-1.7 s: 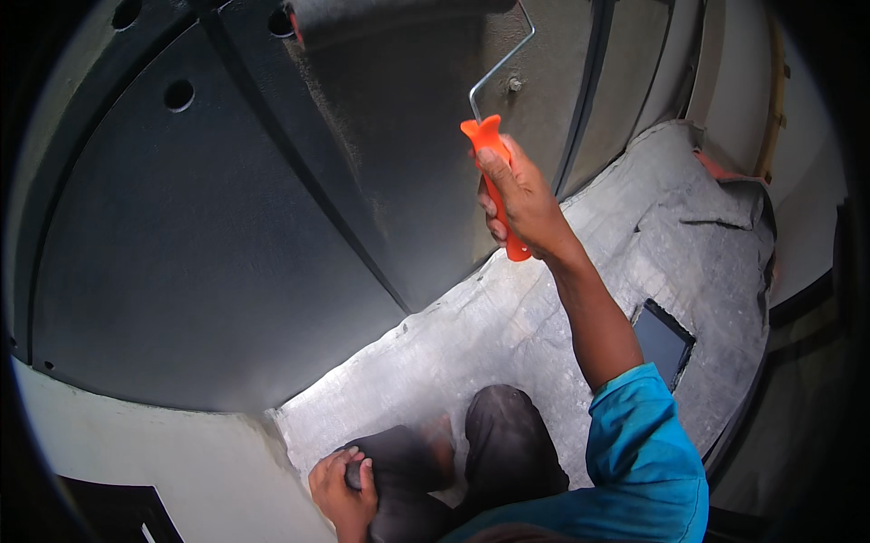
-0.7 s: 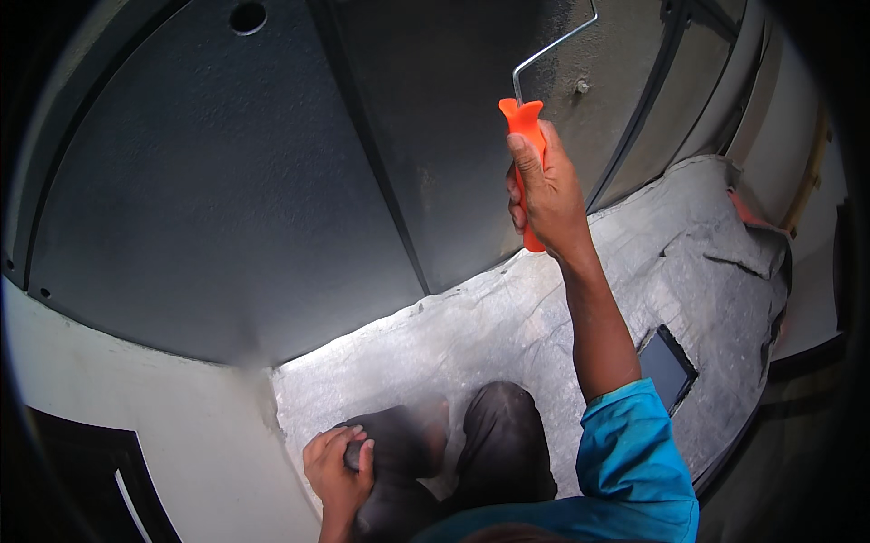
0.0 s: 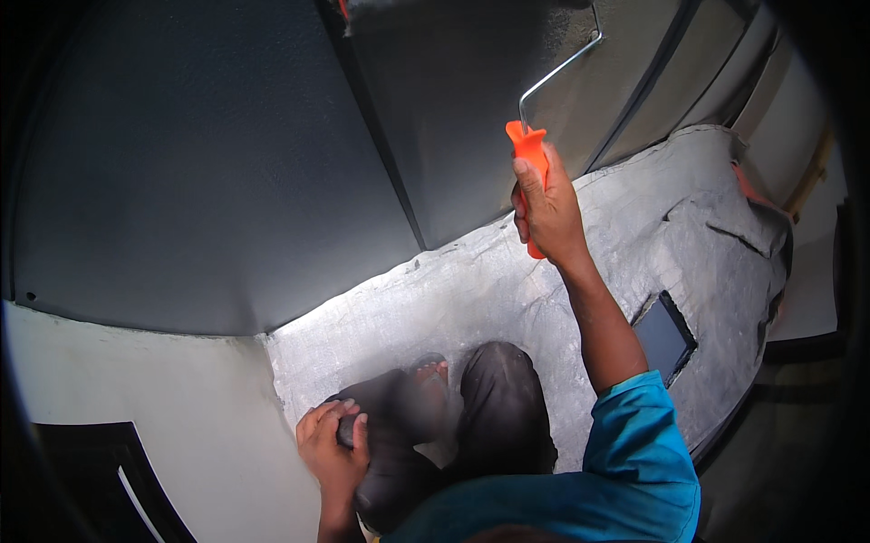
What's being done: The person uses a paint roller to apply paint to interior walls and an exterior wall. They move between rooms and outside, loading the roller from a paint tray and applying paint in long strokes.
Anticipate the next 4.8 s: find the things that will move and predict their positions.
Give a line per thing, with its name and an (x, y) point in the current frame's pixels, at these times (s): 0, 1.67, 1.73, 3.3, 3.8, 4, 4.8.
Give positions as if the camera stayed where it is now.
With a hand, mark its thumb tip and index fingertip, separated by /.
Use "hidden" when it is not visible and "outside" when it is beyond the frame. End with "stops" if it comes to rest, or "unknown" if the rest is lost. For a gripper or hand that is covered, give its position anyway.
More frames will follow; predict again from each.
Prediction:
paint roller with orange handle: (526, 138) (525, 298) (509, 297) (555, 185) (535, 237) (527, 255) (638, 367)
left hand: (359, 417)/(349, 406) (423, 427)/(416, 411) (436, 425)/(431, 410) (428, 400)/(423, 386) (411, 405)/(410, 388) (404, 409)/(405, 390) (409, 380)/(402, 361)
right hand: (517, 158)/(510, 151) (531, 303)/(533, 315) (515, 302)/(515, 318) (565, 185)/(553, 222) (542, 237)/(537, 262) (530, 256)/(528, 278) (625, 393)/(647, 367)

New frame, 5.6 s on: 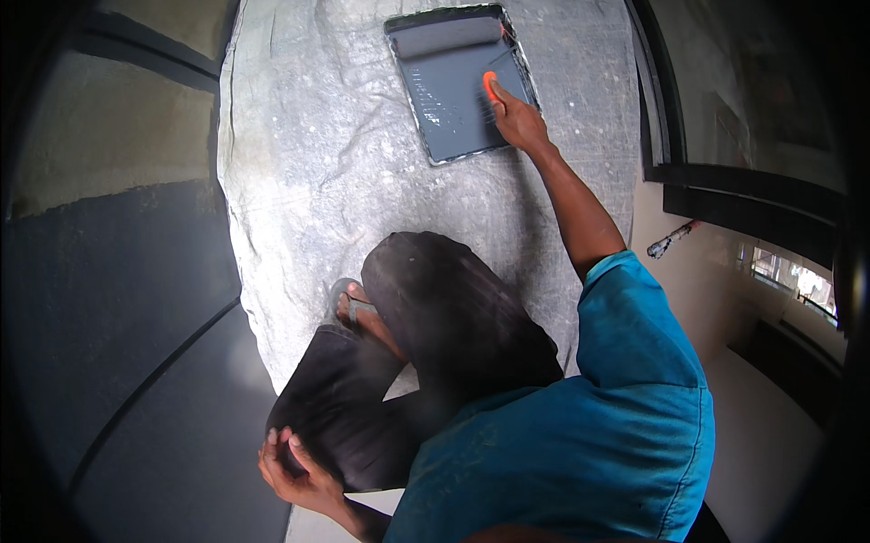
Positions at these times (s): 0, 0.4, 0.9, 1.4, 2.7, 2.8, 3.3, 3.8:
paint roller with orange handle: (489, 80) (492, 100) (515, 170) (489, 93) (514, 146) (524, 170) (500, 147) (512, 167)
left hand: (287, 439)/(272, 434) (286, 441)/(272, 435) (277, 438)/(264, 431) (279, 437)/(266, 430) (271, 425)/(259, 418) (270, 423)/(258, 416) (265, 419)/(254, 412) (272, 418)/(259, 412)
right hand: (495, 103)/(492, 80) (497, 123)/(494, 97) (517, 197)/(515, 165) (492, 117)/(491, 93) (518, 177)/(517, 146) (528, 202)/(527, 170) (504, 174)/(500, 146) (519, 197)/(514, 166)

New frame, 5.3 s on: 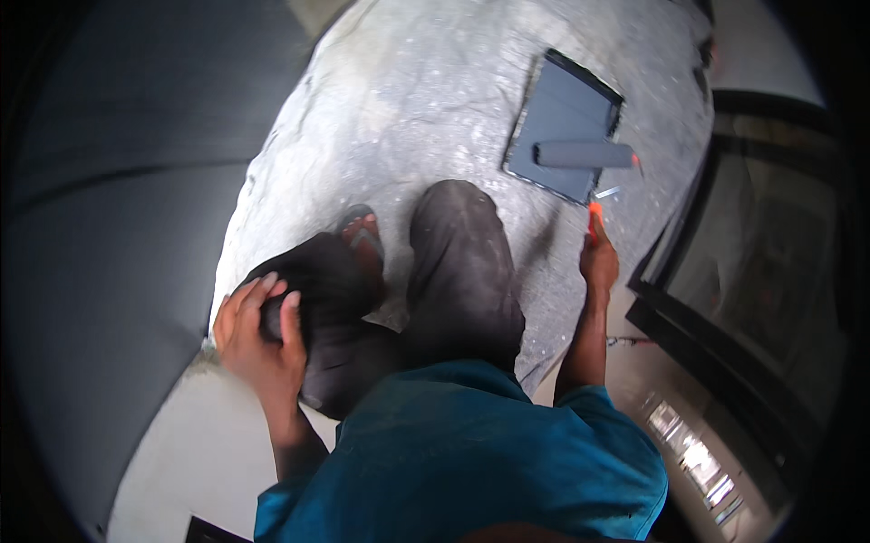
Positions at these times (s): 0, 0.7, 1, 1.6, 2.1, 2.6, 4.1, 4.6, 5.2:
paint roller with orange handle: (595, 208) (598, 178) (579, 217) (596, 200) (546, 51) (473, 35) outside outside hidden
left hand: (292, 294)/(271, 278) (290, 287)/(275, 269) (282, 289)/(265, 276) (308, 280)/(293, 268) (388, 246)/(383, 225) (380, 220)/(375, 203) (334, 184)/(313, 173) (329, 180)/(307, 171) (325, 166)/(303, 160)
right hand: (587, 236)/(597, 212) (589, 205)/(597, 184) (577, 233)/(584, 218) (589, 210)/(589, 199) (547, 72)/(536, 58) (479, 41)/(475, 50) outside outside unknown

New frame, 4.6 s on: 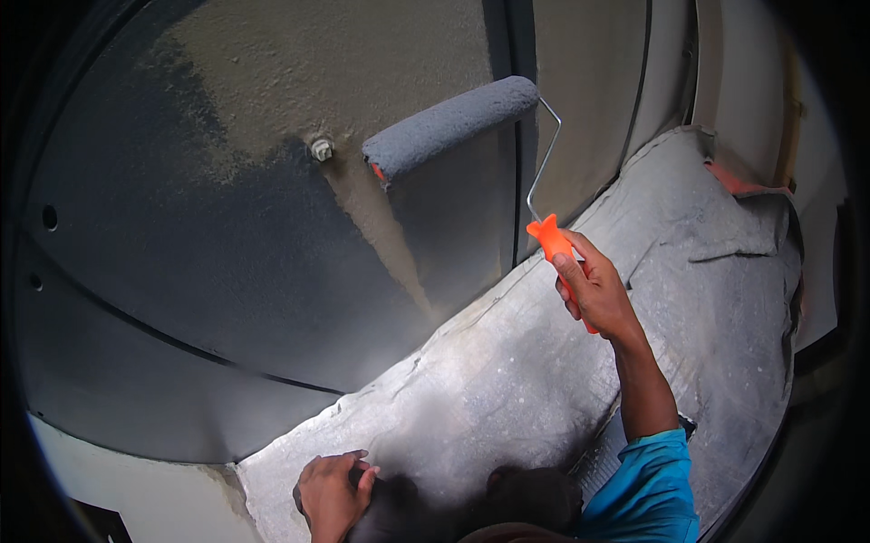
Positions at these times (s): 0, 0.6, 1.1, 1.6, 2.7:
paint roller with orange handle: (545, 231) (516, 50) (503, 261) (413, 293) (311, 127)
right hand: (556, 255)/(545, 239) (528, 76)/(507, 86) (508, 287)/(499, 266) (416, 328)/(418, 296) (305, 167)/(316, 156)

